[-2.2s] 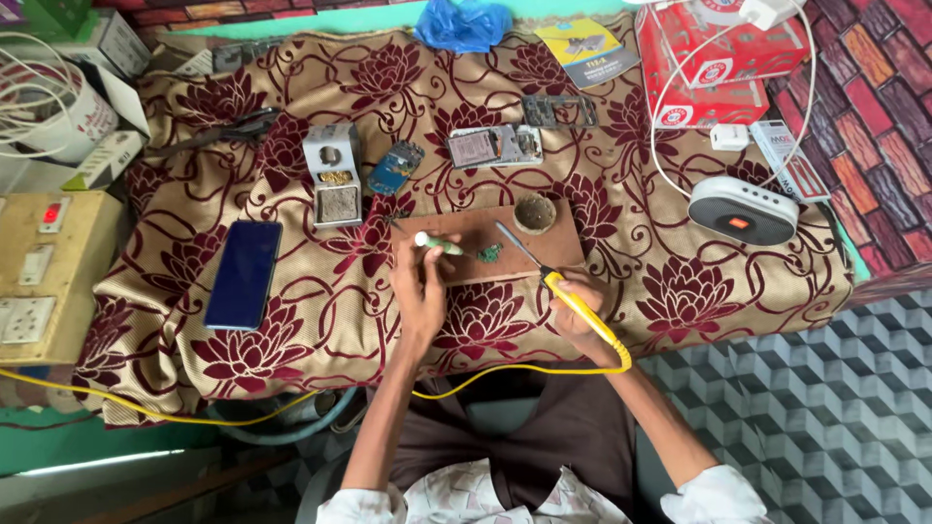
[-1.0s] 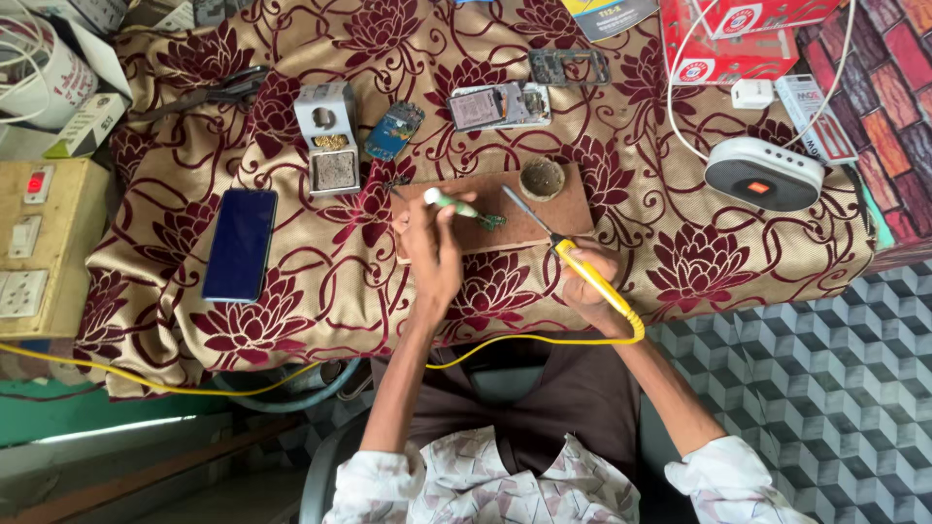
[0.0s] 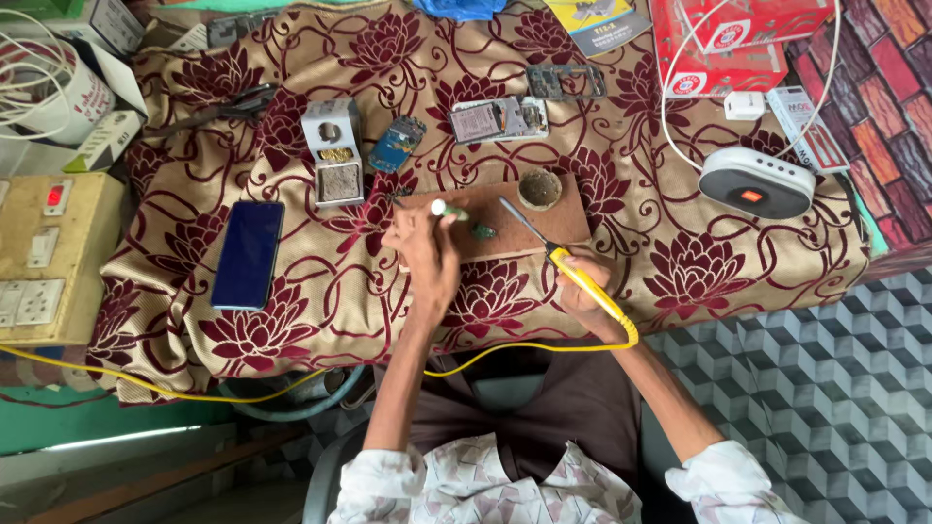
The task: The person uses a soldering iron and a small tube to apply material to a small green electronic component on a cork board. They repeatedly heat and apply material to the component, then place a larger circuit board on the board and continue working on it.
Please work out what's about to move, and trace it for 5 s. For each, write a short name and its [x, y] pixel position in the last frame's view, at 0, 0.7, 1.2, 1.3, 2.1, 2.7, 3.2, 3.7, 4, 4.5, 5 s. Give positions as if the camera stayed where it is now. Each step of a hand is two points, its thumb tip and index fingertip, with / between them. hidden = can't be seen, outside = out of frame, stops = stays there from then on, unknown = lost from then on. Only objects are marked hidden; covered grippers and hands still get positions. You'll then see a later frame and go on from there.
yellow soldering iron: [569, 266] [595, 256] [587, 250] [588, 254] [586, 250] [551, 198] [543, 194] [550, 159] [547, 168] [551, 184] [539, 189]
green and white screwdriver: [453, 213] [449, 229] [468, 237] [465, 236] [457, 230] [458, 227] [451, 226] [460, 235] [448, 223] [436, 226] [443, 216]
left hand: [445, 220]/[453, 208] [438, 229]/[443, 219] [453, 243]/[463, 228] [454, 242]/[461, 227] [447, 235]/[457, 223] [449, 232]/[458, 229] [443, 233]/[452, 227] [446, 248]/[450, 231] [439, 229]/[450, 226] [432, 228]/[438, 219] [436, 221]/[445, 222]
right hand: [569, 266]/[580, 263] [590, 254]/[590, 248] [586, 246]/[589, 244] [587, 247]/[590, 244] [587, 246]/[586, 245] [538, 185]/[549, 206] [521, 191]/[546, 179] [524, 166]/[555, 150] [517, 178]/[535, 164] [522, 180]/[546, 187] [518, 198]/[511, 180]

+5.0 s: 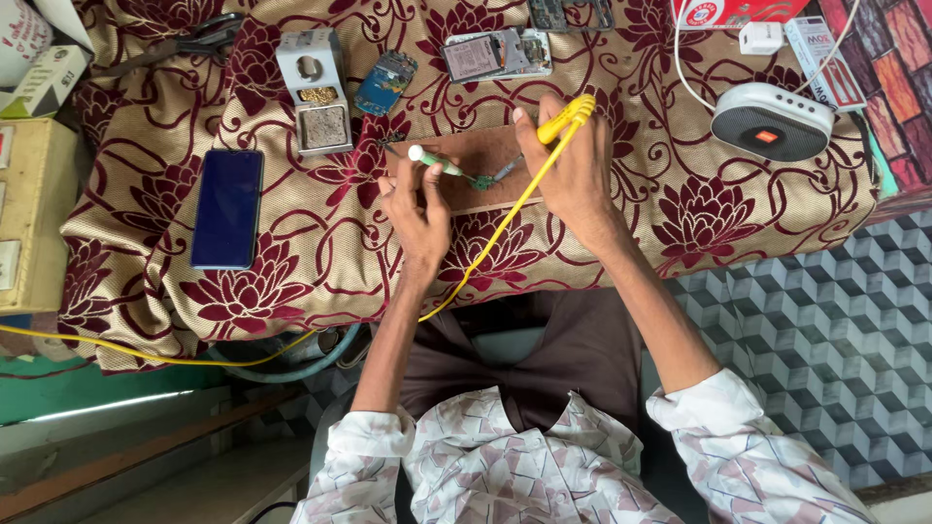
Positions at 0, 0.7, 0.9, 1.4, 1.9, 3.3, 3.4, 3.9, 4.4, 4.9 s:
yellow soldering iron: [550, 131] [540, 130] [539, 123] [546, 130] [613, 179] [620, 163] [626, 170] [598, 190] [587, 195] [580, 197]
right hand: [526, 141]/[519, 121] [512, 139]/[513, 123] [509, 138]/[507, 121] [511, 121]/[541, 113] [607, 165]/[612, 164] [614, 155]/[616, 149] [620, 163]/[622, 154] [601, 177]/[592, 179] [591, 183]/[586, 187] [576, 190]/[575, 190]

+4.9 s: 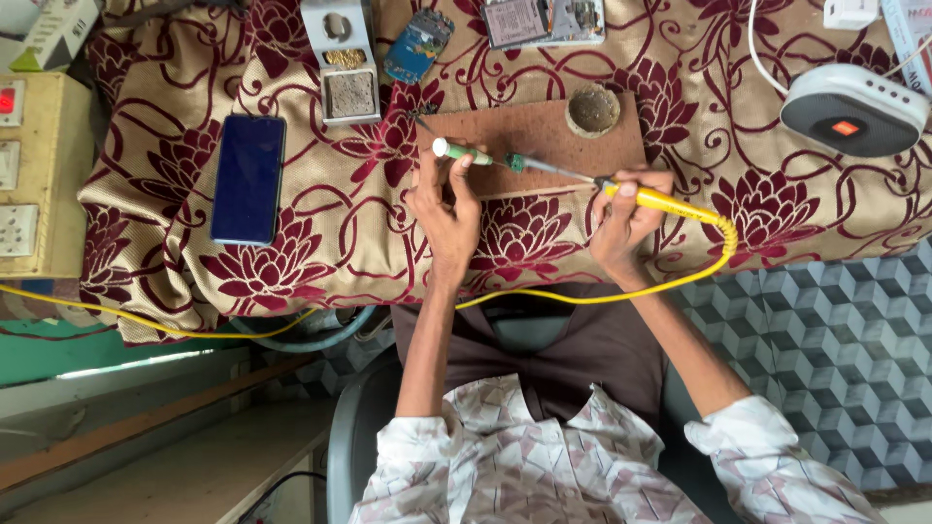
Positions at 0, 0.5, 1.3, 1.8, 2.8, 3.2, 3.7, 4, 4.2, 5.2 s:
yellow soldering iron: [629, 192] [624, 192] [619, 197] [622, 193] [590, 134] [569, 121] [559, 102] [575, 99] [585, 91] [568, 105]
left hand: [460, 158]/[464, 152] [456, 159]/[459, 161] [458, 159]/[459, 159] [456, 158]/[458, 157] [449, 160]/[448, 157] [448, 157]/[448, 155] [449, 155]/[448, 156] [446, 156]/[446, 153] stops
right hand: [626, 185]/[624, 183] [621, 186]/[621, 184] [614, 187]/[616, 188] [617, 184]/[618, 187] [568, 124]/[595, 122] [544, 111]/[563, 142] [525, 96]/[547, 119] [545, 93]/[563, 119] [556, 87]/[570, 112] [564, 92]/[573, 102]

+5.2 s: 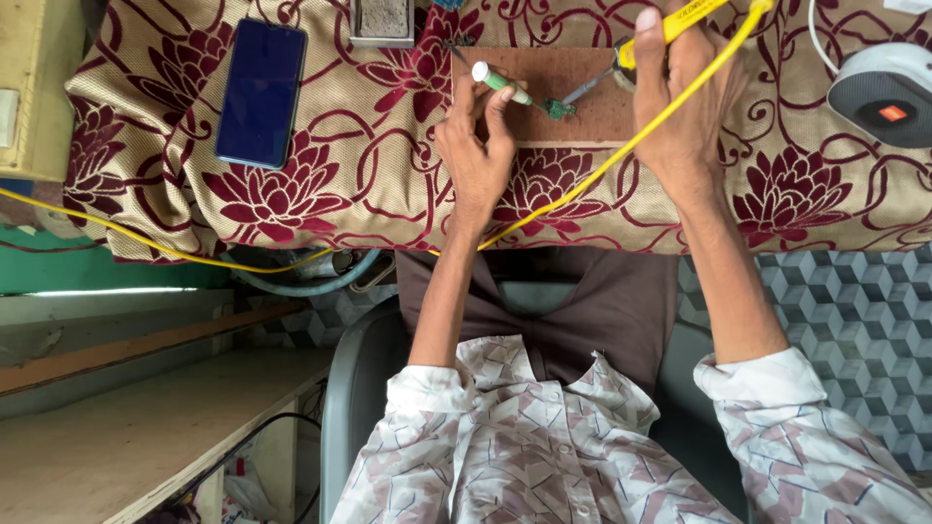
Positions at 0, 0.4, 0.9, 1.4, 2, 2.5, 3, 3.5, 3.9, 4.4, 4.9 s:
yellow soldering iron: [647, 42] [655, 44] [662, 38] [662, 68] [691, 103] [675, 159] [678, 156] [677, 152] [676, 154] [671, 147] [668, 67]
right hand: [646, 25]/[650, 40] [642, 29]/[652, 43] [653, 28]/[660, 35] [647, 46]/[662, 85] [703, 83]/[693, 99] [702, 149]/[679, 144] [696, 148]/[675, 141] [694, 146]/[673, 139] [694, 143]/[673, 143] [681, 131]/[670, 138] [664, 45]/[666, 89]

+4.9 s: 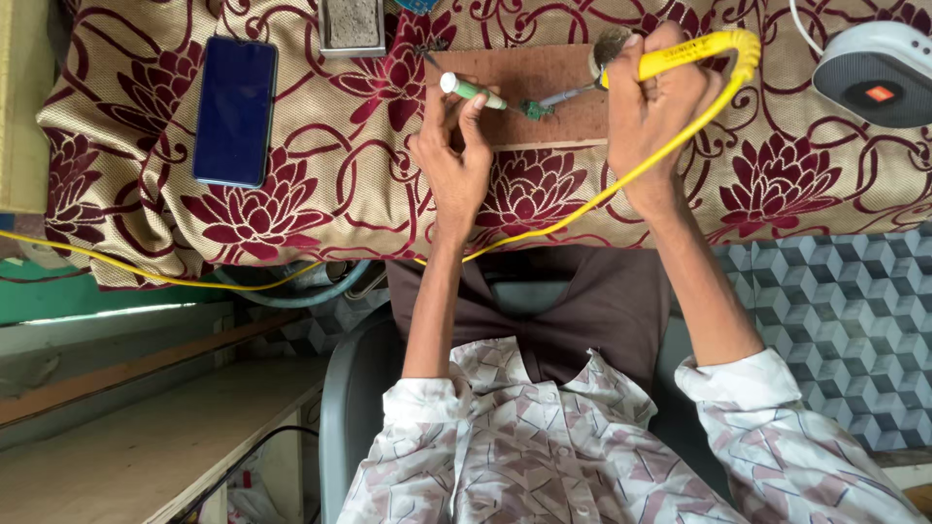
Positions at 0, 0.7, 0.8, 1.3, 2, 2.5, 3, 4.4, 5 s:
yellow soldering iron: [635, 68] [632, 42] [639, 50] [619, 49] [601, 70] [619, 49] [614, 74] [718, 136] [725, 127]
green and white screwdriver: [476, 93] [477, 86] [479, 99] [474, 92] [479, 96] [481, 94] [471, 91] [481, 98] [493, 102]
small green circuit board: [534, 109] [534, 109] [534, 109] [534, 109] [534, 109] [534, 109] [534, 109] [534, 109] [554, 105]
left hand: [473, 99]/[470, 95] [472, 94]/[468, 88] [474, 97]/[474, 93] [469, 101]/[469, 91] [474, 99]/[472, 96] [476, 101]/[475, 100] [468, 94]/[467, 90] [483, 112]/[470, 98] [526, 150]/[533, 108]
right hand: [629, 46]/[634, 91] [616, 34]/[634, 35] [620, 41]/[648, 30] [606, 43]/[616, 46] [576, 70]/[606, 51] [586, 52]/[620, 28] [582, 65]/[595, 94] [707, 133]/[723, 113] [716, 124]/[728, 104]

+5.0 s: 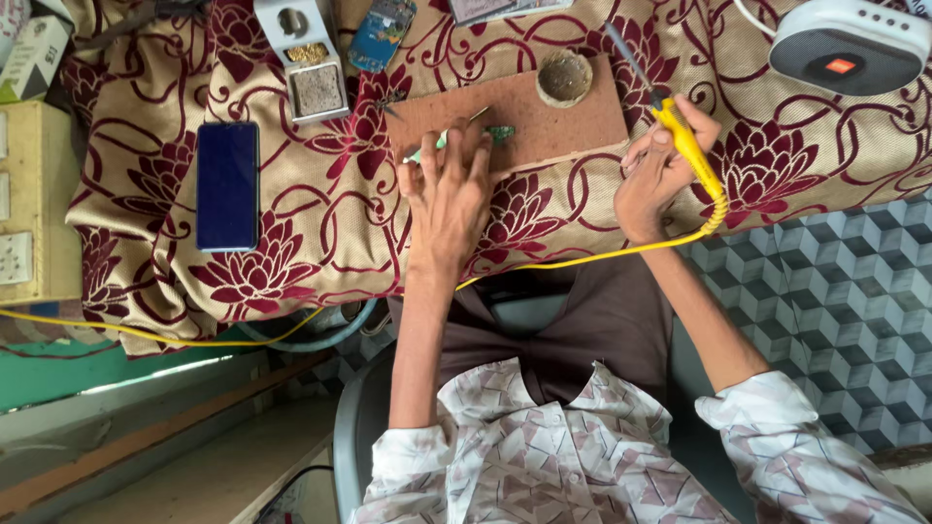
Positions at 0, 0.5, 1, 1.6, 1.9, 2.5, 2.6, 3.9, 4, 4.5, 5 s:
green and white screwdriver: [441, 140] [454, 125] stops
small green circuit board: [499, 134] [511, 159] hidden hidden hidden hidden hidden hidden hidden hidden hidden
grey phone cover plate: [488, 7] [488, 7] [488, 7] outside outside outside outside outside stops
left hand: [483, 180]/[482, 139] [470, 189]/[494, 161] [379, 47]/[385, 41] [471, 26]/outside outside outside outside outside [494, 4]/outside [466, 10]/outside [476, 15]/[456, 28]

